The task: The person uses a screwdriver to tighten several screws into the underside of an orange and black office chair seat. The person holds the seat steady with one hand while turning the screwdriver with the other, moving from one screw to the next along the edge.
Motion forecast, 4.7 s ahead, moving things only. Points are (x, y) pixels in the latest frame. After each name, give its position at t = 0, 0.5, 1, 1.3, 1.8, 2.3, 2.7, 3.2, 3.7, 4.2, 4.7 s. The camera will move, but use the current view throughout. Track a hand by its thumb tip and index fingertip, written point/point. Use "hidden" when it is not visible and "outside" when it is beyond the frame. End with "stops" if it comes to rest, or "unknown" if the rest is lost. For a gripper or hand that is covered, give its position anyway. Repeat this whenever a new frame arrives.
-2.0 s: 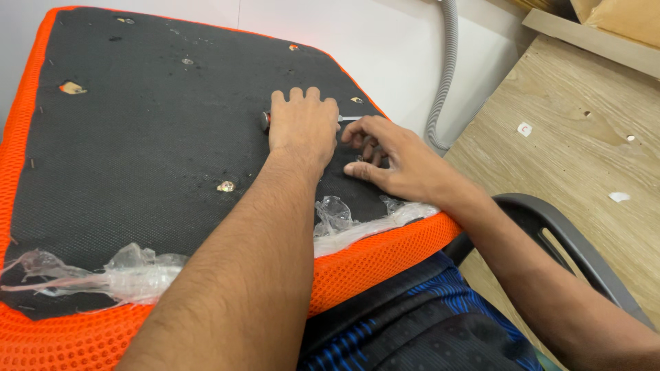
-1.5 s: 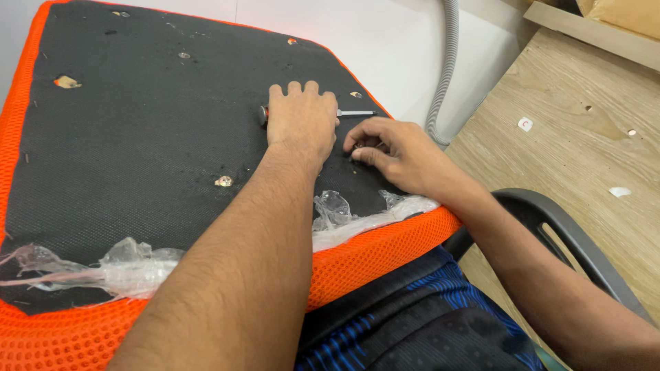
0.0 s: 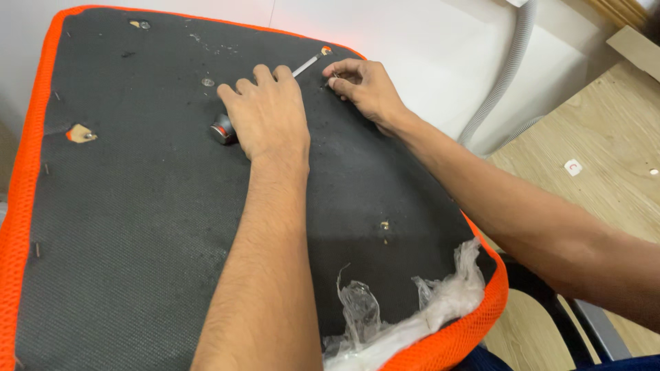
small dark screw: (332, 78) (321, 83) (323, 77) (324, 79) (324, 82) (341, 78) (337, 92) (325, 90) hidden hidden hidden
left hand: (288, 122)/(272, 88) (279, 133)/(266, 93) (284, 120)/(263, 87) (285, 125)/(264, 91) (287, 123)/(266, 90) (284, 132)/(267, 92) (284, 133)/(262, 92) (281, 124)/(264, 90) stops
right hand: (331, 82)/(325, 76) (318, 91)/(326, 82) (323, 83)/(327, 76) (322, 87)/(320, 77) (321, 88)/(325, 80) (336, 84)/(339, 76) (341, 90)/(344, 81) (328, 84)/(326, 81) (313, 84)/(331, 88) (316, 90)/(328, 87) (320, 88)/(321, 87)

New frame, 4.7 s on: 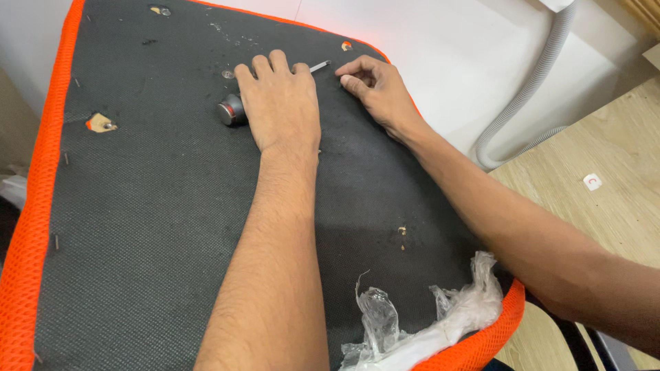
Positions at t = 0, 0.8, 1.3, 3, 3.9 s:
red and black screwdriver: (273, 88) (271, 86) (268, 86) hidden (391, 11)
small dark screw: hidden (333, 67) hidden hidden (346, 74)
left hand: (299, 113)/(288, 80) (298, 119)/(290, 89) (298, 125)/(291, 87) (358, 32)/(370, 1) (349, 80)/(341, 72)
right hand: (340, 78)/(340, 78) (336, 77)/(345, 77) (336, 77)/(346, 78) (372, 46)/(364, 42) (365, 43)/(357, 46)

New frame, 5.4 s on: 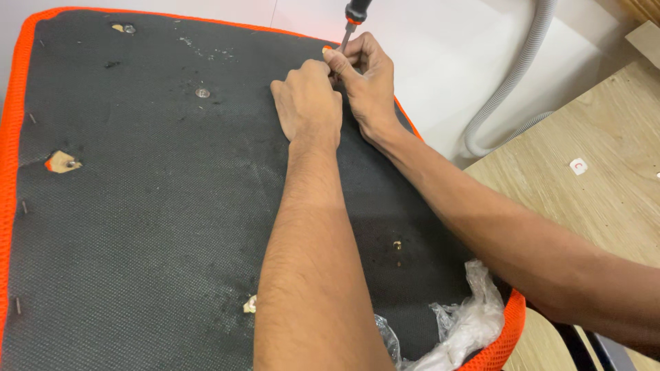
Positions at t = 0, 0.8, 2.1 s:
right hand: (328, 51)/(337, 57) (344, 48)/(333, 42) (339, 49)/(332, 44)

